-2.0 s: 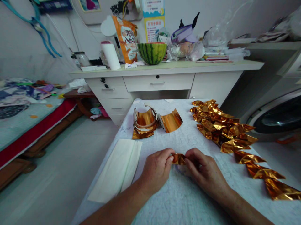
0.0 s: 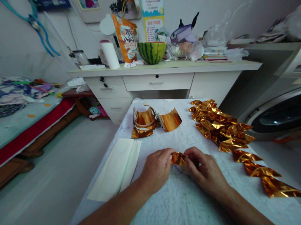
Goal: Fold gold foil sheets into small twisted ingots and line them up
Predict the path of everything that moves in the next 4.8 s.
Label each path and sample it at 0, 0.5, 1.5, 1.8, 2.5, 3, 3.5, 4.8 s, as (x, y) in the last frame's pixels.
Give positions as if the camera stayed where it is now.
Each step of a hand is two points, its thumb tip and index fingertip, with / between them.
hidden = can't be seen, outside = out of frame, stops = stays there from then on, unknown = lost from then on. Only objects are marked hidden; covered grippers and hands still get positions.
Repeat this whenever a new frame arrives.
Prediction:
gold foil ingot: (178, 159) (177, 158) (225, 141) (232, 143) (246, 148) (243, 125) (231, 120) hidden
left hand: (171, 156)/(177, 155) (170, 157)/(176, 156) (175, 159)/(176, 149) (175, 159)/(176, 149) (174, 160)/(176, 151) (174, 161)/(177, 153) (173, 162)/(177, 154) (167, 156)/(171, 155)
right hand: (186, 159)/(185, 162) (183, 160)/(182, 162) (234, 139)/(232, 140) unknown

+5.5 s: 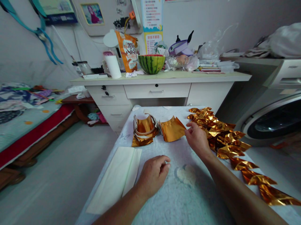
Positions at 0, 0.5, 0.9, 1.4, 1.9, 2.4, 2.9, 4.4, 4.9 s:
gold foil sheet with white back: (173, 129) (178, 142) (181, 148) (178, 158) (178, 161) (181, 158) (177, 172) (178, 170) (179, 170)
left hand: (168, 165)/(171, 165) (166, 162)/(163, 148) (166, 157)/(167, 152) (165, 157)/(166, 160) (162, 153)/(166, 150) (164, 156)/(167, 155) (162, 167)/(172, 164) (166, 165)/(168, 162) (167, 164)/(170, 165)
right hand: (187, 131)/(185, 126) (196, 141)/(195, 140) (196, 146)/(195, 146) (196, 146)/(195, 146) (206, 155)/(207, 157) (202, 150)/(199, 150) (193, 171)/(188, 177) (186, 163)/(184, 158) (187, 164)/(184, 157)

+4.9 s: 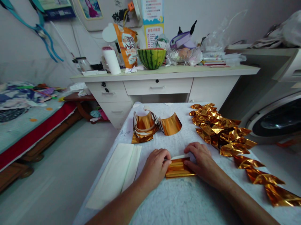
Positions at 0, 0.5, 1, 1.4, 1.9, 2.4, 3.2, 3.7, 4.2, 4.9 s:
left hand: (167, 161)/(170, 163) (169, 158)/(171, 157) (169, 156)/(170, 160) (169, 157)/(170, 160) (169, 157)/(170, 160) (169, 157)/(170, 161) (167, 158)/(169, 162) (166, 158)/(168, 162) (166, 159)/(167, 159) (172, 163)/(171, 165)
right hand: (188, 161)/(185, 155) (186, 155)/(187, 157) (186, 154)/(189, 157) (188, 152)/(189, 156) (188, 152)/(189, 157) (186, 153)/(188, 158) (184, 154)/(185, 159) (184, 154)/(183, 158) (184, 154)/(184, 157) (181, 158)/(179, 160)

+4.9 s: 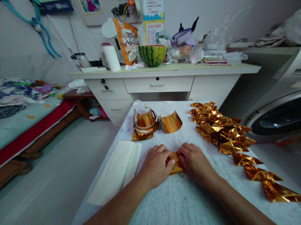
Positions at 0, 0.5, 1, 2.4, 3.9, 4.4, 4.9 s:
left hand: (172, 160)/(172, 162) (174, 175)/(172, 162) (171, 177)/(171, 163) (170, 166)/(171, 173) (171, 168)/(171, 171) (171, 167)/(171, 170) (169, 163)/(169, 168)
right hand: (181, 155)/(179, 158) (174, 167)/(178, 158) (181, 168)/(181, 154) (192, 165)/(186, 167) (187, 169)/(184, 172) (187, 167)/(187, 172) (189, 163)/(188, 169)

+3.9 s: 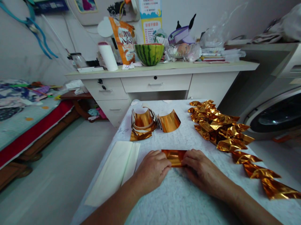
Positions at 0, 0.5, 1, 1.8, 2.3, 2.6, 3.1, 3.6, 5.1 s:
left hand: (169, 167)/(169, 170) (170, 167)/(170, 170) (168, 163)/(167, 167) (165, 162)/(163, 166) (165, 162)/(163, 166) (164, 162)/(165, 162) (171, 170)/(172, 169) (163, 172)/(168, 170) (165, 164)/(164, 163)
right hand: (185, 168)/(183, 171) (185, 166)/(186, 171) (187, 162)/(187, 168) (186, 160)/(188, 165) (186, 161)/(188, 165) (187, 160)/(188, 161) (179, 168)/(180, 171) (183, 175)/(169, 164) (184, 159)/(183, 152)

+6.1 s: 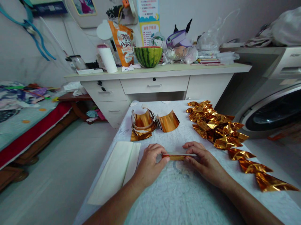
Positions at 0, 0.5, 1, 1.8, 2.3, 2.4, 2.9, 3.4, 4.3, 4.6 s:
gold foil sheet with white back: (177, 157) (176, 161) (175, 155) (165, 151) (175, 155) (176, 158) (176, 160) stops
left hand: (168, 157)/(168, 158) (165, 151)/(163, 149) (176, 164)/(182, 156) (162, 154)/(165, 158) (163, 150)/(160, 146) (164, 152)/(160, 146) (164, 158)/(168, 159) (166, 163)/(177, 160) (170, 167)/(176, 162) (170, 168)/(177, 161)
right hand: (186, 157)/(186, 159) (187, 153)/(191, 159) (182, 155)/(182, 160) (184, 154)/(183, 155) (187, 151)/(191, 155) (186, 151)/(191, 152) (186, 152)/(184, 154) (187, 174)/(179, 159) (200, 171)/(187, 166) (193, 172)/(182, 170)

